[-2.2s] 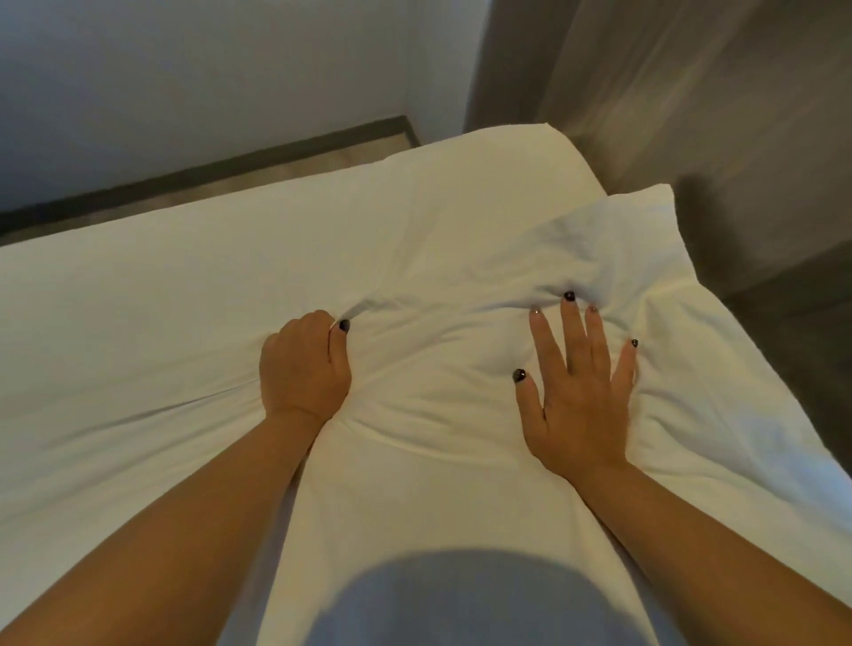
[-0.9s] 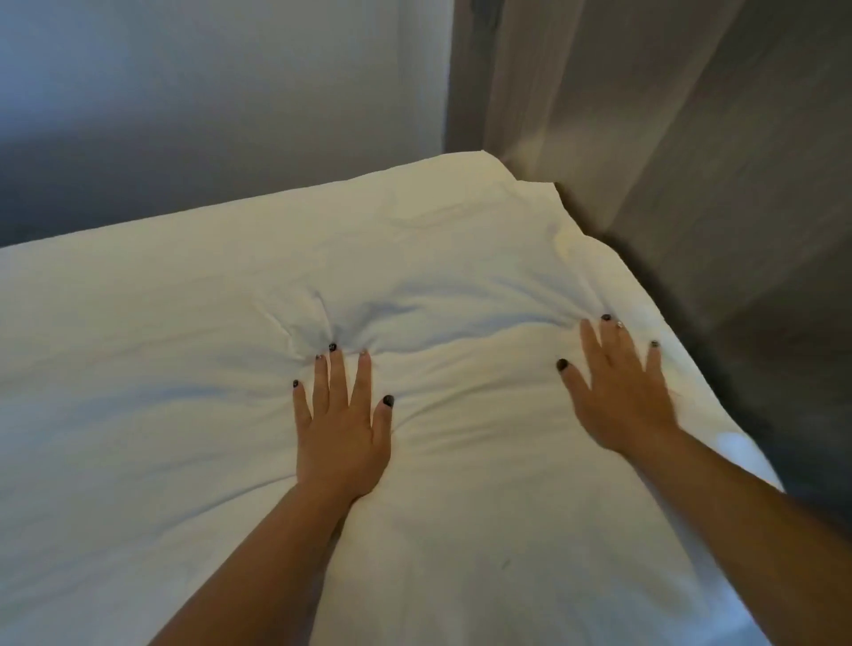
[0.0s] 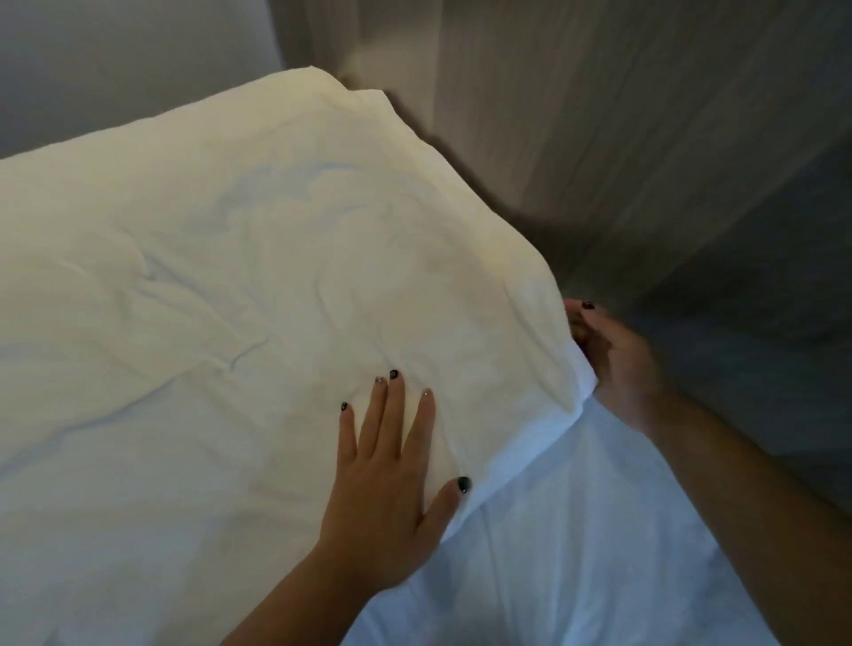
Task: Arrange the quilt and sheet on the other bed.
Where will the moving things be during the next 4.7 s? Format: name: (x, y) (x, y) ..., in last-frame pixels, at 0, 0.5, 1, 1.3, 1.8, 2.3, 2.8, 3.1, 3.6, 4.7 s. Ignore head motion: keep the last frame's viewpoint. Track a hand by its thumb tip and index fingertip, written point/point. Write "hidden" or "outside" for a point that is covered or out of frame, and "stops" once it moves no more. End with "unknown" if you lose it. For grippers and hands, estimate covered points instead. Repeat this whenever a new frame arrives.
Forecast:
white quilt: (266, 373) (262, 373) (250, 371) (242, 376) (156, 430) outside outside outside outside outside
left hand: (461, 475)/(424, 396) (461, 504)/(469, 427) (424, 458)/(406, 390) (307, 420)/(282, 372) (213, 454)/(149, 430) (54, 501)/(21, 436) outside outside outside outside
right hand: (568, 304)/(537, 308) (542, 316)/(517, 319) (602, 343)/(615, 347) (371, 332)/(349, 293) (269, 366)/(266, 316) (184, 364)/(230, 313) outside outside outside outside

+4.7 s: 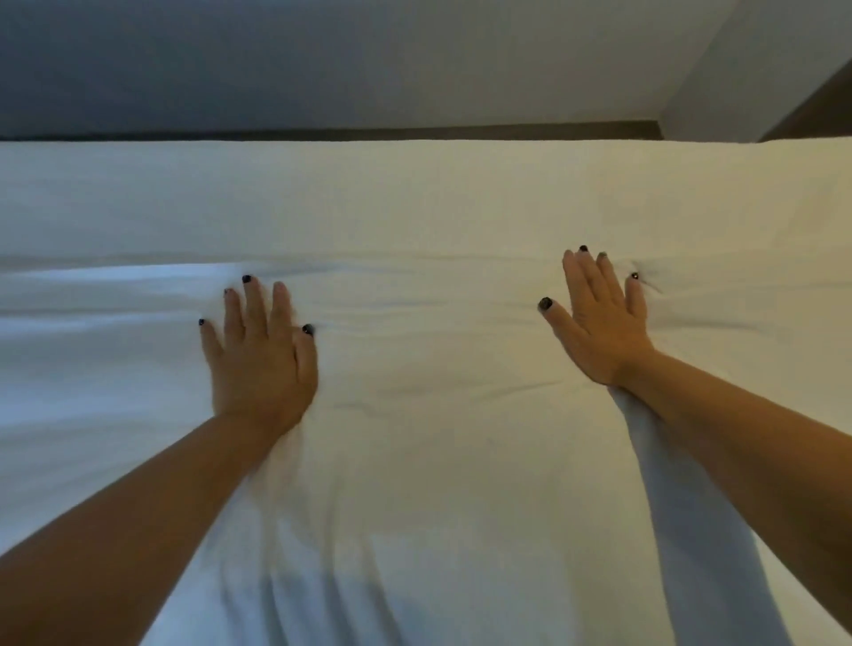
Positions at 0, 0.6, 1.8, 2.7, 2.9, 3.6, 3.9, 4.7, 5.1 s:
white quilt: (426, 453) (579, 465) (387, 498) outside outside outside outside outside outside
left hand: (303, 330)/(279, 291) (545, 289)/(531, 286) (412, 356)/(404, 289) outside outside outside outside outside outside
right hand: (546, 304)/(567, 255) (643, 289)/(644, 277) (565, 388)/(606, 341) outside outside outside outside outside/(5, 307) outside

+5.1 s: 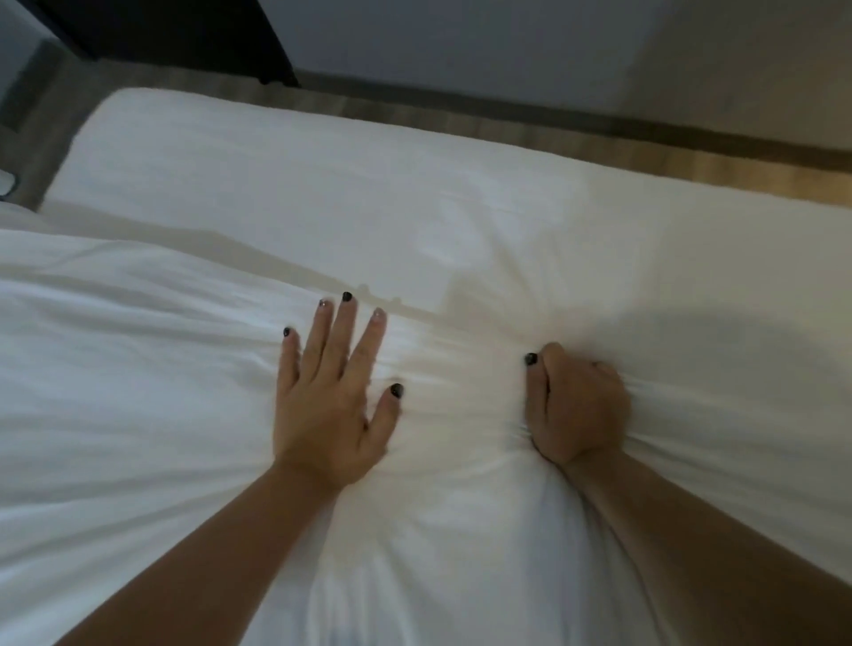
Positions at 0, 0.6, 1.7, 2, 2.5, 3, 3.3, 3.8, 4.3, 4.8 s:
white quilt: (439, 499) outside outside outside outside outside (415, 603) outside outside outside
left hand: (388, 387)/(373, 317) (571, 540)/(512, 475) outside outside outside outside outside outside unknown
right hand: (536, 356)/(546, 379) outside unknown

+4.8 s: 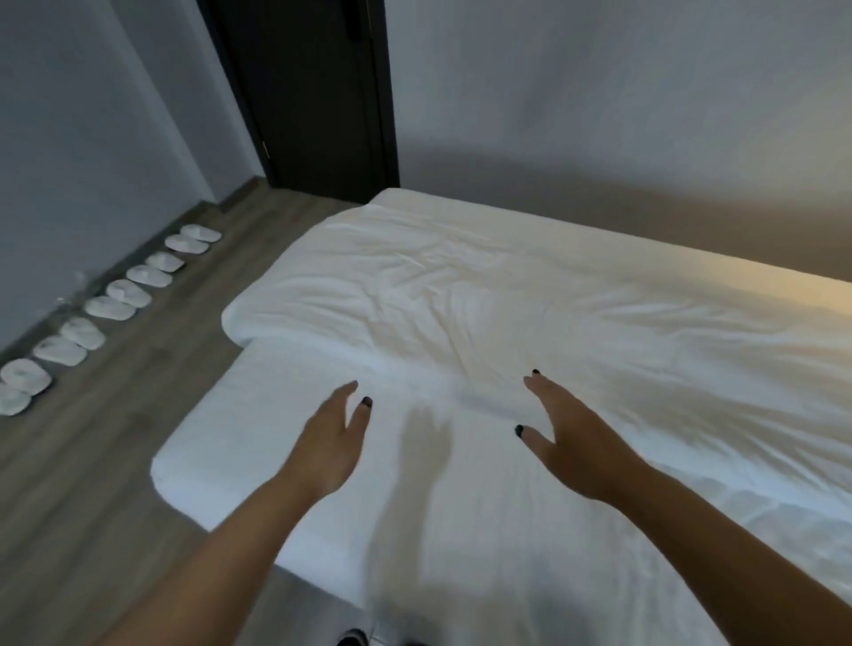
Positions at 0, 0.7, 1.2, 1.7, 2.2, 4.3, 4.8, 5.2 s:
white quilt: (572, 346) (572, 346) (572, 346) (295, 267) (300, 269) (298, 262) (333, 274) (422, 297)
left hand: (365, 399)/(355, 377) (195, 369)/(199, 369) (169, 326)/(174, 331) (217, 332)/(228, 354) (244, 298)/(250, 304) (268, 205)/(273, 185) (301, 257)/(314, 235) (366, 277)/(350, 263)
right hand: (520, 424)/(526, 372) (320, 374)/(338, 333) (223, 330)/(249, 295) (236, 336)/(247, 294) (242, 302)/(263, 298) (282, 157)/(287, 172) (312, 215)/(343, 200) (419, 231)/(428, 230)

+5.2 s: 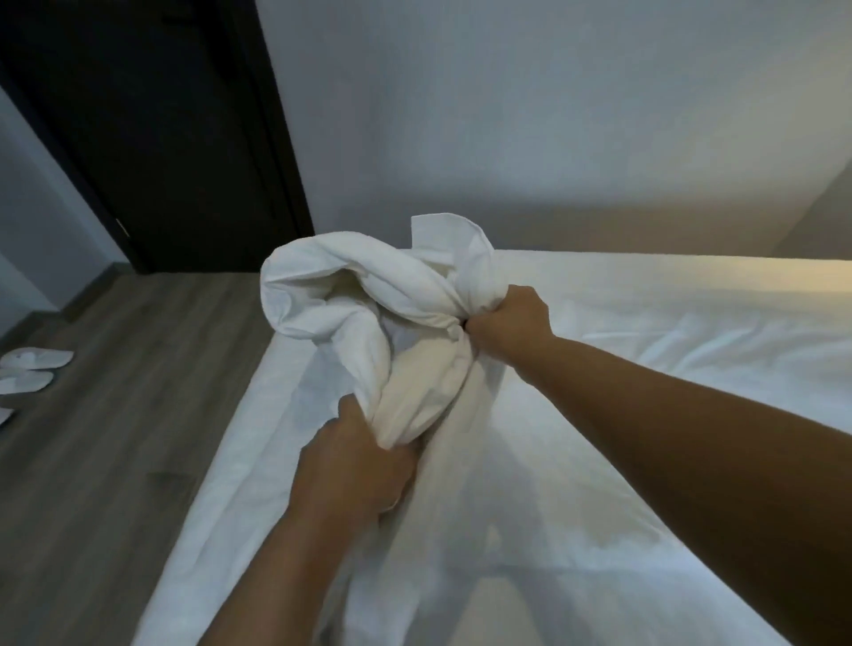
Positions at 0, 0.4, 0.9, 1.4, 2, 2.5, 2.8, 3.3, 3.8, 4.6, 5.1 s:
white quilt: (532, 446) (704, 359) (739, 421) (693, 413) (748, 421) (774, 427) (793, 435) (801, 422) (783, 421) outside outside
left hand: (414, 436)/(364, 409) outside/(773, 326) (653, 515)/(604, 539) (743, 511)/(735, 518) (787, 559)/(764, 547) (802, 384)/(732, 342) (707, 413)/(684, 402) (751, 368)/(715, 368) (773, 443)/(708, 403) outside outside
right hand: (476, 321)/(484, 314) (790, 233)/(786, 249) (718, 432)/(713, 434) (735, 380)/(735, 397) (810, 534)/(832, 552) (771, 506)/(769, 522) (779, 542)/(782, 565) (815, 470)/(816, 480) outside/(848, 509) outside outside

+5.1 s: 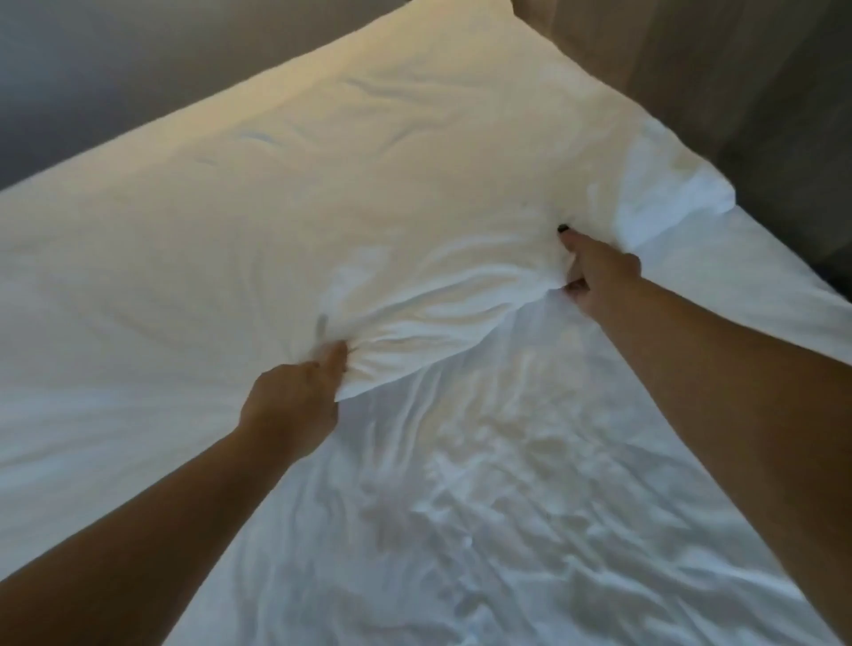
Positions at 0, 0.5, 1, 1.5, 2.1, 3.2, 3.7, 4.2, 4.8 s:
white quilt: (333, 260) (348, 316) (288, 358) (71, 419) outside outside outside outside outside
left hand: (323, 404)/(339, 344) (463, 519)/(457, 392) (394, 324)/(395, 312) (6, 192)/(105, 223) outside outside outside outside outside
right hand: (558, 226)/(579, 250) (723, 238)/(724, 253) (592, 160)/(634, 86) (279, 450)/(139, 452) outside outside outside outside outside

